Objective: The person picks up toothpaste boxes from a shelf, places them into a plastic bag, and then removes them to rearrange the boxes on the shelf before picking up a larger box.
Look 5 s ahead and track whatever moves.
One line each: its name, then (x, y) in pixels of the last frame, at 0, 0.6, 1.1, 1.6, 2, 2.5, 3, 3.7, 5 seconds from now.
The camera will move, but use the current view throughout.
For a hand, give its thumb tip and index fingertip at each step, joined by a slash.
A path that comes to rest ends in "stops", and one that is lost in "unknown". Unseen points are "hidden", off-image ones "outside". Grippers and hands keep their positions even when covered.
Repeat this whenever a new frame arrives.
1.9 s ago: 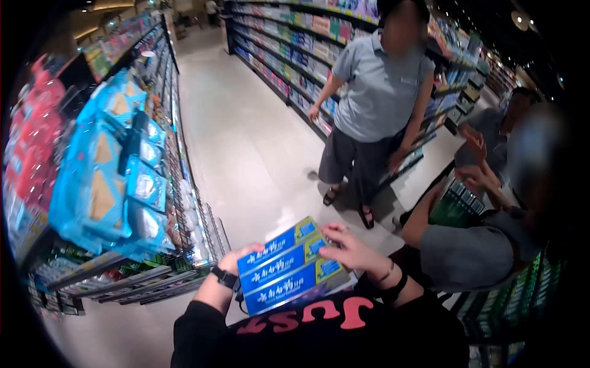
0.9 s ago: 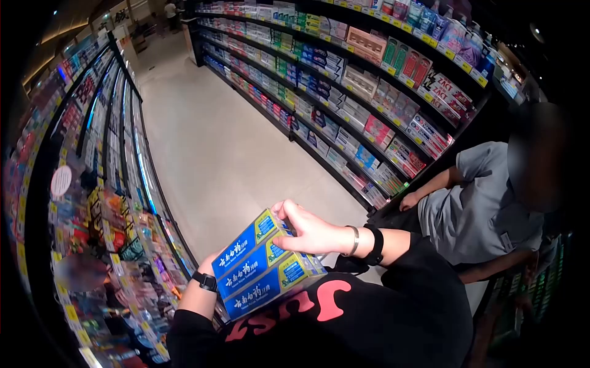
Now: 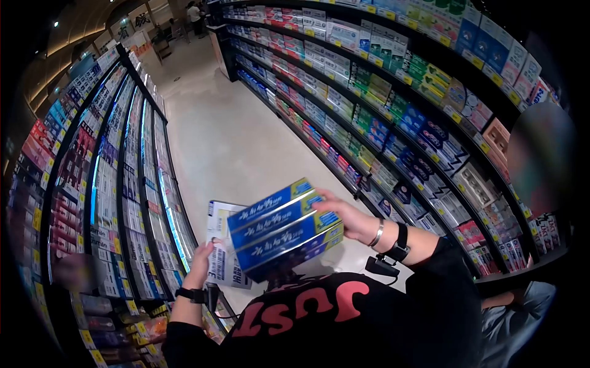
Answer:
plastic-wrapped pack of blue toothpaste boxes: (284, 229) (262, 108) (216, 76) (205, 82) (202, 76) (189, 59) (177, 54) (188, 47) (183, 45)
dark blue and white Lengsuanling toothpaste box: (229, 245) (157, 161) (172, 102) (165, 88) (166, 80) (164, 67) (157, 62) (167, 54) (166, 50)
left hand: (211, 244)/(220, 244) (196, 155)/(187, 163) (195, 78)/(205, 80) (191, 86)/(197, 74) (190, 78)/(196, 68) (184, 61)/(183, 60) (170, 55)/(175, 55) (182, 47)/(185, 48) (177, 44)/(183, 47)
right hand: (314, 203)/(308, 193) (282, 98)/(289, 90) (236, 67)/(241, 63) (221, 74)/(220, 80) (223, 71)/(220, 75) (207, 50)/(205, 52) (188, 47)/(189, 48) (184, 47)/(185, 48) (188, 42)/(190, 44)

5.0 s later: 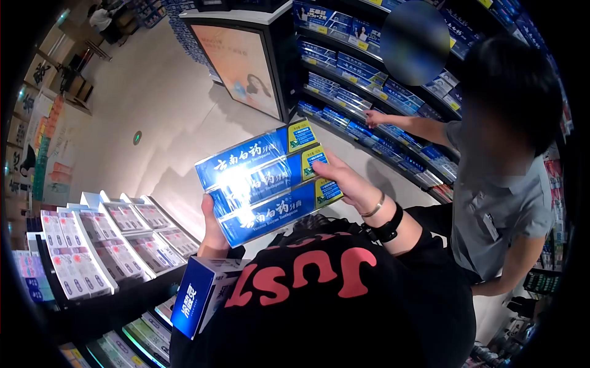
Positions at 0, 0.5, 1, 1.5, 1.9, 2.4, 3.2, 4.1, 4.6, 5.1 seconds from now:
plastic-wrapped pack of blue toothpaste boxes: (269, 184) (280, 135) (288, 148) (293, 153) (289, 144) (280, 151) (277, 160) (281, 168) (284, 175) (288, 189)
dark blue and white Lengsuanling toothpaste box: (202, 296) (179, 214) (179, 186) (177, 183) (182, 181) (180, 183) (177, 187) (181, 179) (185, 182) (195, 186)
blue Yunnan Baiyao toothpaste box: (258, 156) (280, 106) (297, 130) (305, 123) (294, 129) (287, 136) (291, 151) (315, 161) (314, 165) (328, 192)
left hand: (199, 192)/(239, 172) (221, 114)/(229, 125) (215, 102)/(222, 115) (250, 110)/(244, 119) (243, 133)/(263, 98) (242, 136)/(266, 118) (234, 144)/(260, 118) (246, 137)/(271, 117) (258, 145)/(282, 111) (274, 160)/(302, 143)
right hand: (313, 163)/(300, 148) (330, 125)/(319, 118) (344, 167)/(347, 139) (352, 142)/(331, 138) (334, 142)/(350, 122) (320, 163)/(337, 131) (325, 190)/(335, 145) (346, 195)/(350, 162) (325, 169)/(330, 159) (257, 140)/(262, 135)

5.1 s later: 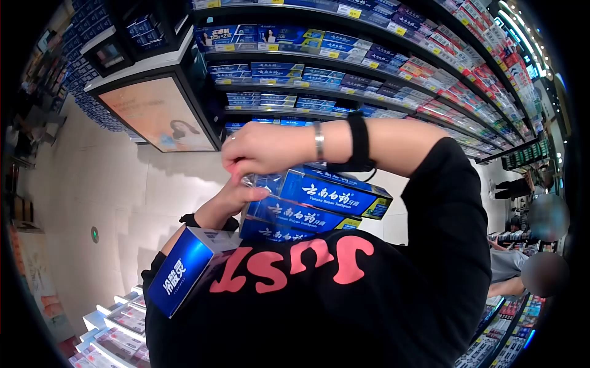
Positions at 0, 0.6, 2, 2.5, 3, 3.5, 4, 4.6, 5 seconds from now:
plastic-wrapped pack of blue toothpaste boxes: (295, 214) (279, 203) (265, 197) (261, 192) (266, 182) (264, 178) (255, 162) stops
dark blue and white Lengsuanling toothpaste box: (189, 270) (183, 277) (179, 276) (178, 267) (197, 217) (226, 192) (226, 180) stops
blue Yunnan Baiyao toothpaste box: (334, 194) (311, 174) (383, 100) (365, 91) (337, 96) (292, 136) (271, 131) (260, 141) (257, 144)
left hand: (262, 193)/(272, 158) (232, 189)/(235, 145) (223, 191)/(211, 153) (224, 191)/(213, 159) (245, 179)/(235, 163) (257, 180)/(249, 172) (252, 168)/(244, 158) (255, 169)/(260, 155) (254, 169)/(256, 156)
right hand: (235, 180)/(236, 171) (356, 180)/(339, 155) (410, 133)/(355, 119) (394, 111)/(342, 84) (353, 111)/(319, 95) (301, 141)/(284, 137) (277, 139)/(268, 140) (259, 153)/(255, 146) (256, 155)/(251, 148)

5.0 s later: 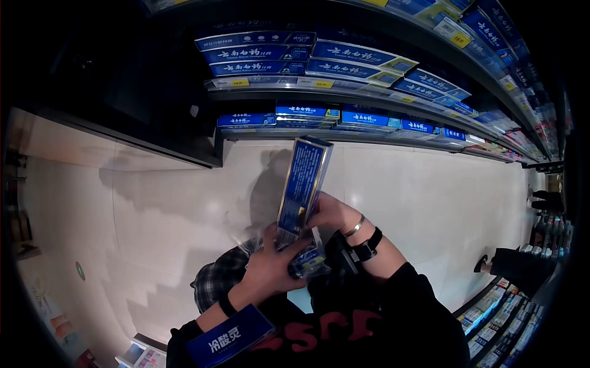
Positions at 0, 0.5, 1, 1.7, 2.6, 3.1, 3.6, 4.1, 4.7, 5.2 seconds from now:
plastic-wrapped pack of blue toothpaste boxes: (302, 259) (301, 249) (302, 245) (289, 257) (325, 254) (328, 252) (337, 251) (339, 261) (314, 250) (327, 268)
dark blue and white Lengsuanling toothpaste box: (230, 338) (229, 339) (232, 336) (256, 346) (247, 316) (263, 307) (292, 286) (302, 274) (275, 317) (264, 305)
blue Yunnan Baiyao toothpaste box: (303, 189) (344, 138) (335, 139) (323, 171) (321, 172) (332, 173) (364, 176) (373, 182) (371, 185) (355, 178)
left hand: (303, 277)/(309, 241) (305, 282)/(317, 246) (305, 284)/(319, 250) (304, 290)/(323, 269) (314, 292)/(331, 258) (317, 287)/(335, 261) (326, 280)/(339, 262) (326, 278)/(338, 259) (311, 288)/(330, 269) (318, 298)/(337, 279)
right hand: (302, 224)/(287, 202) (369, 152)/(320, 152) (360, 157)/(322, 154) (336, 176)/(309, 175) (336, 180)/(320, 184) (348, 184)/(328, 186) (377, 190)/(359, 189) (381, 197)/(370, 197) (388, 195)/(359, 195) (369, 187)/(351, 188)

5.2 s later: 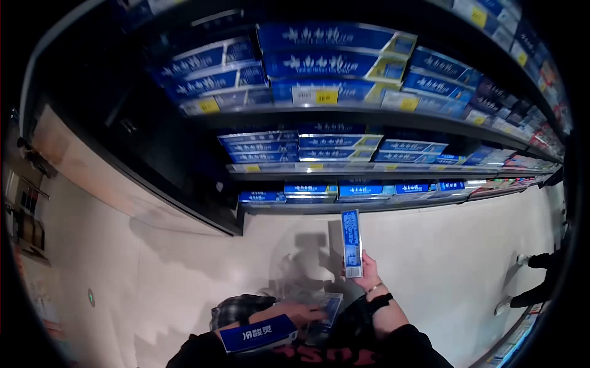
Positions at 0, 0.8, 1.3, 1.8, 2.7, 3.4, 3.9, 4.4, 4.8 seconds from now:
plastic-wrapped pack of blue toothpaste boxes: (316, 310) (310, 319) (303, 317) (307, 320) (309, 316) (315, 319) (313, 316) stops
dark blue and white Lengsuanling toothpaste box: (259, 335) (242, 338) (245, 345) (237, 346) (235, 341) (238, 343) stops
blue Yunnan Baiyao toothpaste box: (351, 243) (342, 254) (338, 254) (328, 257) (397, 220) (360, 202) (355, 183) (354, 185) (338, 205)
left hand: (307, 335)/(325, 320) (303, 338)/(320, 320) (298, 340)/(315, 321) (299, 340)/(312, 321) (302, 339)/(310, 317) (304, 338)/(316, 318) stops
right hand: (364, 249)/(348, 251) (357, 259)/(343, 263) (350, 259)/(337, 263) (342, 261)/(329, 263) (397, 232)/(384, 218) (380, 223)/(384, 203) (378, 201)/(388, 181) (367, 207)/(401, 172) (355, 222)/(380, 192)

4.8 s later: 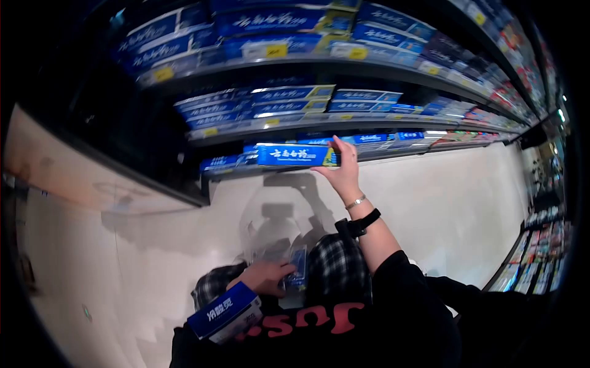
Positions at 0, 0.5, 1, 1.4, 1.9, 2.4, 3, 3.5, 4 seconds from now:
plastic-wrapped pack of blue toothpaste boxes: (288, 270) (275, 267) (253, 270) (241, 279) (237, 285) (236, 258) (240, 259) stops
dark blue and white Lengsuanling toothpaste box: (227, 314) (233, 331) hidden hidden hidden (224, 315) (226, 307) (230, 311) (234, 316)
blue Yunnan Baiyao toothpaste box: (295, 155) (280, 210) (276, 220) (268, 222) (267, 181) (265, 145) (278, 142) (269, 138) (269, 138)
blue Yunnan Baiyao toothpaste box: hidden (295, 266) (265, 258) (246, 257) (241, 264) (245, 249) (256, 202) (264, 192) (274, 219)
left hand: (284, 293)/(294, 272) (282, 289)/(292, 272) (262, 291)/(265, 279) (250, 302)/(247, 288) (243, 310)/(241, 293) (248, 286)/(232, 269) (247, 282)/(232, 265) (248, 290)/(234, 271) (254, 287)/(241, 271)
right hand: (313, 170)/(334, 137) (292, 210)/(288, 215) (292, 223)/(283, 225) (287, 220)/(280, 225) (280, 185)/(282, 181) (286, 155)/(278, 144) (286, 144)/(299, 135) (280, 193)/(273, 189) (279, 227)/(278, 219)

